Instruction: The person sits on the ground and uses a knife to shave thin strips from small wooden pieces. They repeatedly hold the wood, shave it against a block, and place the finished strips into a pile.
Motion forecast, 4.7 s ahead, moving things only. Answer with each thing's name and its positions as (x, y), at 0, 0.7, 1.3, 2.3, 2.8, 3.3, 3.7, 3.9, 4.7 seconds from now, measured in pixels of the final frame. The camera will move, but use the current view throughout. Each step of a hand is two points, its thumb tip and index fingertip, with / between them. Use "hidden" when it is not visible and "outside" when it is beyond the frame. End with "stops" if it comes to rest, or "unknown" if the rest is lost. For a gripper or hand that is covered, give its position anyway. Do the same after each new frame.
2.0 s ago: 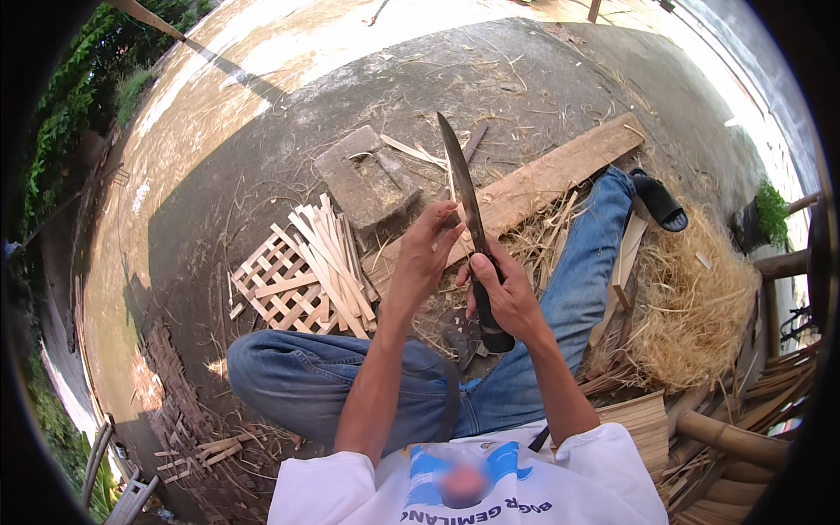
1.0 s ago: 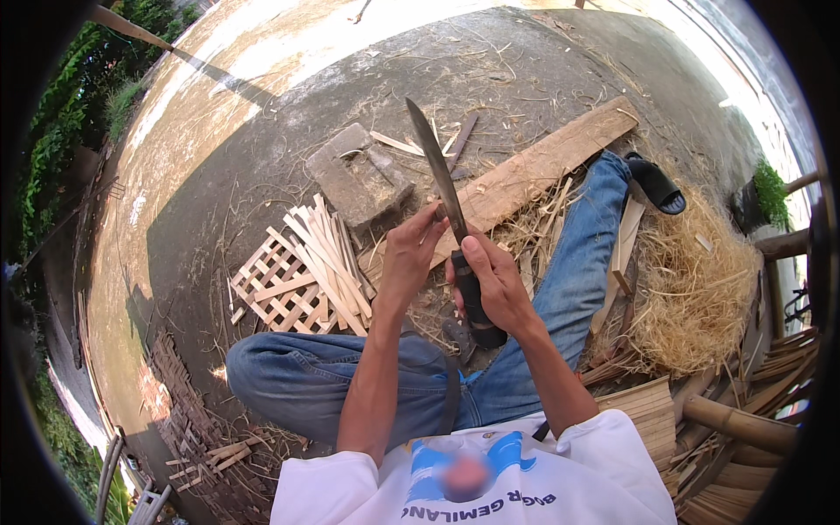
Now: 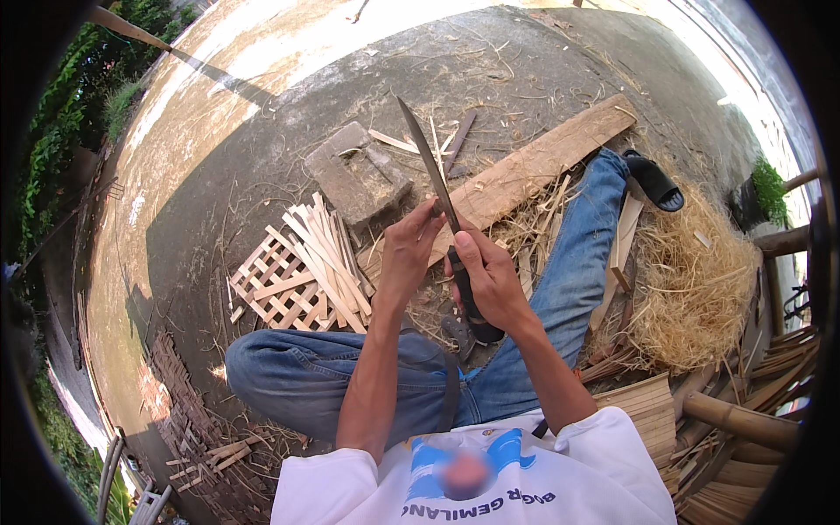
black-handled knife: (453, 219) (453, 219) (459, 223) (460, 222) (460, 222) (462, 228) (465, 227) (467, 234) (465, 227)
flat tan bamboo strip: (436, 210) (418, 202) (436, 190) (444, 209) (444, 210) (448, 215) (450, 213) (451, 219) (459, 211)
left hand: (441, 219)/(440, 202) (430, 208)/(425, 190) (436, 212)/(429, 189) (450, 220)/(446, 204) (449, 221)/(448, 201) (454, 223)/(453, 203) (454, 221)/(454, 202) (457, 228)/(455, 207) (477, 120)/(472, 98)
right hand: (461, 235)/(447, 207) (459, 240)/(441, 228) (466, 238)/(444, 230) (472, 238)/(447, 233) (472, 238)/(449, 230) (472, 241)/(459, 214) (476, 241)/(463, 212) (477, 242)/(464, 212) (472, 232)/(464, 208)

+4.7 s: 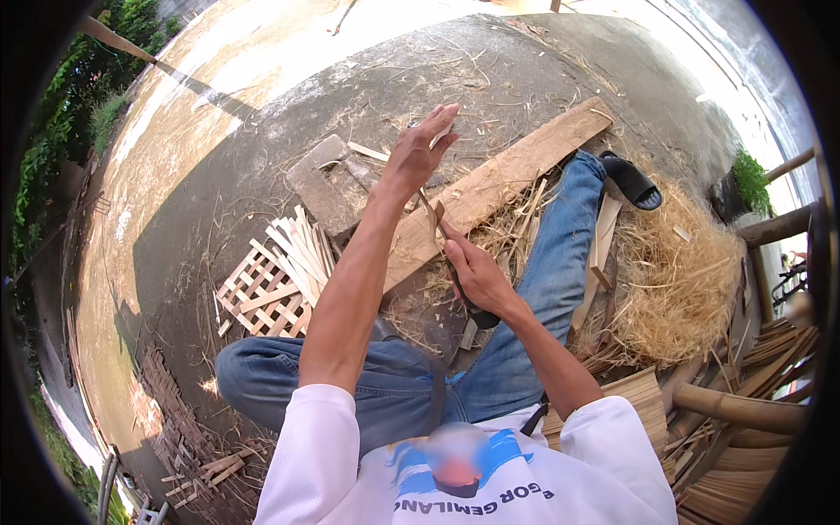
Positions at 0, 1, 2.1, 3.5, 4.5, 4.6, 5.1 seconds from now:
black-handled knife: (441, 232) (438, 251) (451, 263) (465, 221) (464, 229) stops
flat tan bamboo strip: (434, 218) (410, 223) (395, 232) (430, 217) (447, 218) stops
left hand: (450, 129)/(445, 107) (375, 190)/(384, 183) (309, 206)/(340, 212) (427, 209)/(425, 200) (447, 233)/(446, 208) stops
right hand: (448, 237)/(440, 214) (440, 259)/(445, 283) (451, 262)/(443, 289) (472, 231)/(450, 223) (477, 237)/(464, 262) (478, 235)/(464, 259) (474, 234)/(461, 250)

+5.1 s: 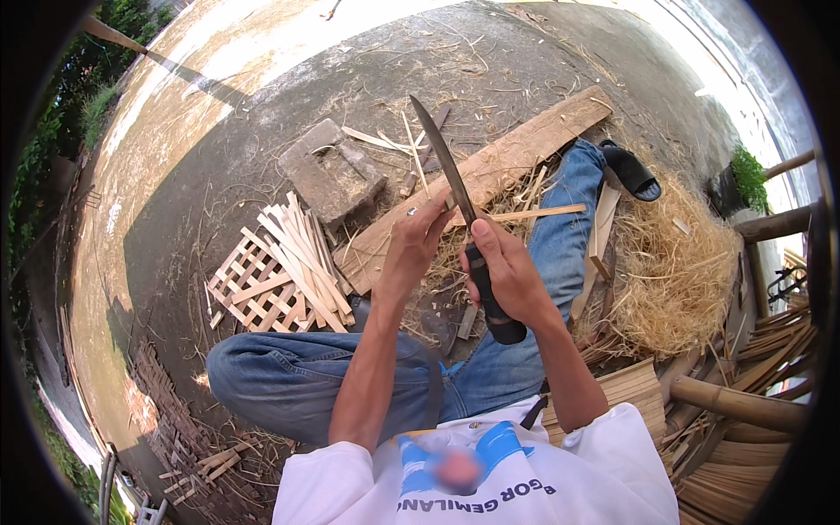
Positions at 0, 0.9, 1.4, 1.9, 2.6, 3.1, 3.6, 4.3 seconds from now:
black-handled knife: (470, 218) (471, 214) (462, 212) (451, 196) (447, 212) (437, 234) (439, 240) (449, 243)
flat tan bamboo strip: (450, 205) (447, 208) (445, 202) (443, 179) (429, 181) (410, 197) (415, 206) (435, 193)
pale cream bamboo strip: hidden hidden hidden hidden (447, 166) (433, 184) (422, 210) hidden
left hand: (449, 216)/(449, 188) (457, 213)/(449, 178) (423, 189)/(430, 206) (444, 158)/(391, 168) (421, 160)/(386, 168) (397, 177)/(378, 173) (360, 200)/(396, 188) (449, 194)/(444, 192)
right hand: (478, 222)/(463, 239) (480, 217)/(462, 198) (467, 216)/(453, 213) (457, 195)/(445, 181) (454, 220)/(448, 202) (444, 242)/(452, 250) (439, 246)/(451, 257) (448, 254)/(451, 275)

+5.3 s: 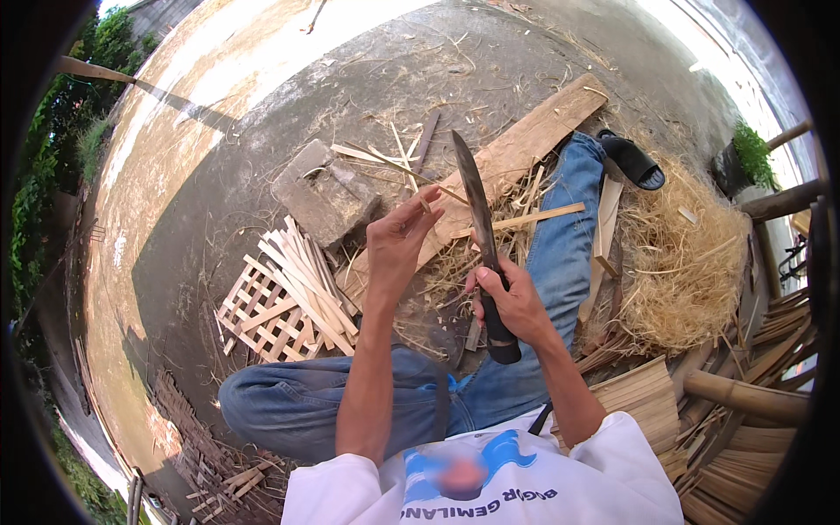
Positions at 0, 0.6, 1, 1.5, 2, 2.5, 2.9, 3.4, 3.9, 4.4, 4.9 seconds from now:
black-handled knife: (486, 241) (466, 235) (468, 237) (471, 237) (475, 226) (459, 234) (440, 237) (440, 235) (458, 236) stops
flat tan bamboo strip: (427, 207) (445, 223) (445, 225) (449, 224) (449, 212) (440, 222) (424, 220) (417, 212) (426, 205) (408, 219) (415, 219)
thin light bamboo strip: hidden hidden hidden hidden hidden hidden hidden (429, 191) (442, 180) (455, 182) (477, 175)
left hand: (436, 213)/(434, 189) (454, 229)/(453, 203) (454, 229)/(454, 203) (458, 231)/(460, 207) (460, 224)/(459, 196) (431, 247)/(418, 231) (429, 209)/(420, 193) (425, 185)/(415, 174) (420, 166)/(417, 195) (370, 209)/(378, 234) (382, 204)/(389, 229)
right hand: (481, 267)/(471, 239) (481, 239)/(463, 273) (480, 241)/(466, 272) (482, 240)/(471, 271) (481, 237)/(467, 256) (466, 240)/(461, 267) (440, 225)/(438, 240) (441, 236)/(434, 221) (449, 250)/(467, 262) (453, 261)/(470, 274) (454, 259)/(472, 266)

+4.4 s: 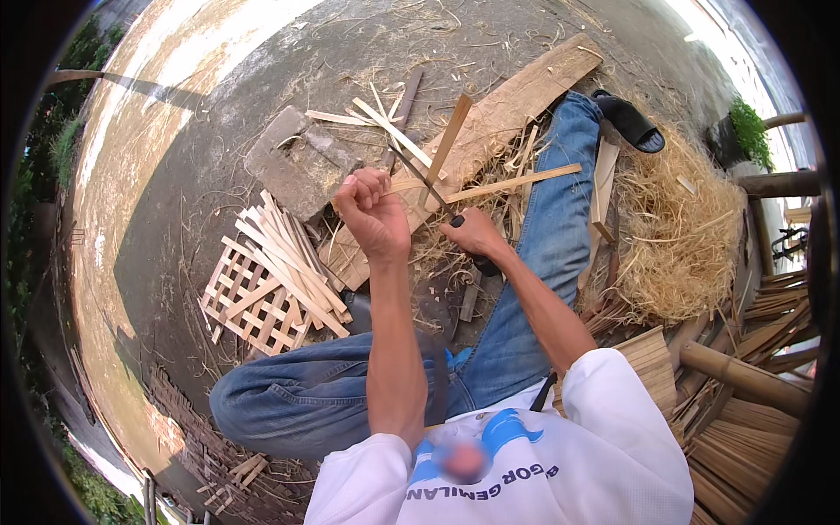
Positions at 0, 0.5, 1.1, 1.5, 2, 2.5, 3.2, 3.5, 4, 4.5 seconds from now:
black-handled knife: (445, 207) (448, 205) (440, 223) (438, 231) (436, 240) (444, 251) (443, 252) (457, 239) (465, 240) (454, 238)
flat tan bamboo strip: (394, 188) (402, 188) (389, 192) (379, 209) (410, 210) (407, 193) (382, 193) (321, 195) (350, 212) (348, 199)
thin light bamboo strip: (446, 144) (471, 136) (425, 166) (412, 179) (391, 233) (361, 239) (338, 222) (321, 228) (332, 218) (357, 227)
left hand: (350, 179)/(361, 206) (363, 173)/(373, 201) (430, 163)/(426, 148) (419, 171)/(415, 156) (434, 199)/(433, 187) (401, 191)/(399, 177) (342, 178)/(348, 161) (249, 210)/(259, 184) (254, 220)/(249, 206) (316, 190)/(318, 176)
right hand: (442, 227)/(461, 240) (444, 225)/(462, 232) (437, 239)/(450, 238) (439, 238)/(454, 241) (433, 251)/(447, 255) (435, 257)/(448, 256) (443, 272)/(457, 267) (445, 261)/(450, 264) (452, 251)/(453, 262) (452, 250)/(450, 268)

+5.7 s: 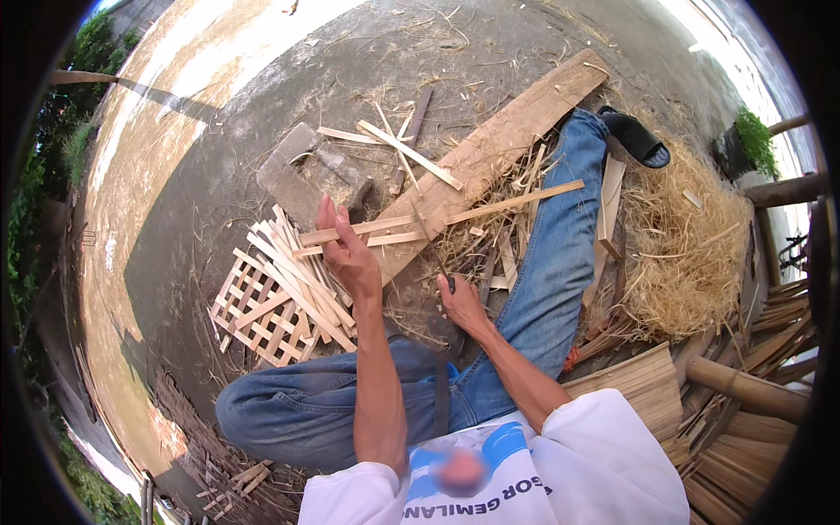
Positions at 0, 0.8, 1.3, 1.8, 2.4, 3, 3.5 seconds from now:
black-handled knife: (438, 262) (433, 266) (437, 264) (443, 259) (443, 256) (458, 236) (409, 236)
flat tan bamboo strip: (357, 228) (361, 227) (365, 223) (377, 220) (377, 219) (353, 215) (418, 160)
left hand: (336, 218)/(326, 197) (337, 217)/(328, 195) (345, 215)/(338, 195) (357, 209)/(348, 186) (355, 208)/(349, 187) (316, 190)/(320, 179) (403, 248)/(417, 248)
right hand: (436, 276)/(444, 288) (436, 279)/(444, 289) (439, 278)/(450, 286) (441, 273)/(453, 284) (443, 270)/(451, 281) (438, 265)/(450, 263) (447, 273)/(461, 265)

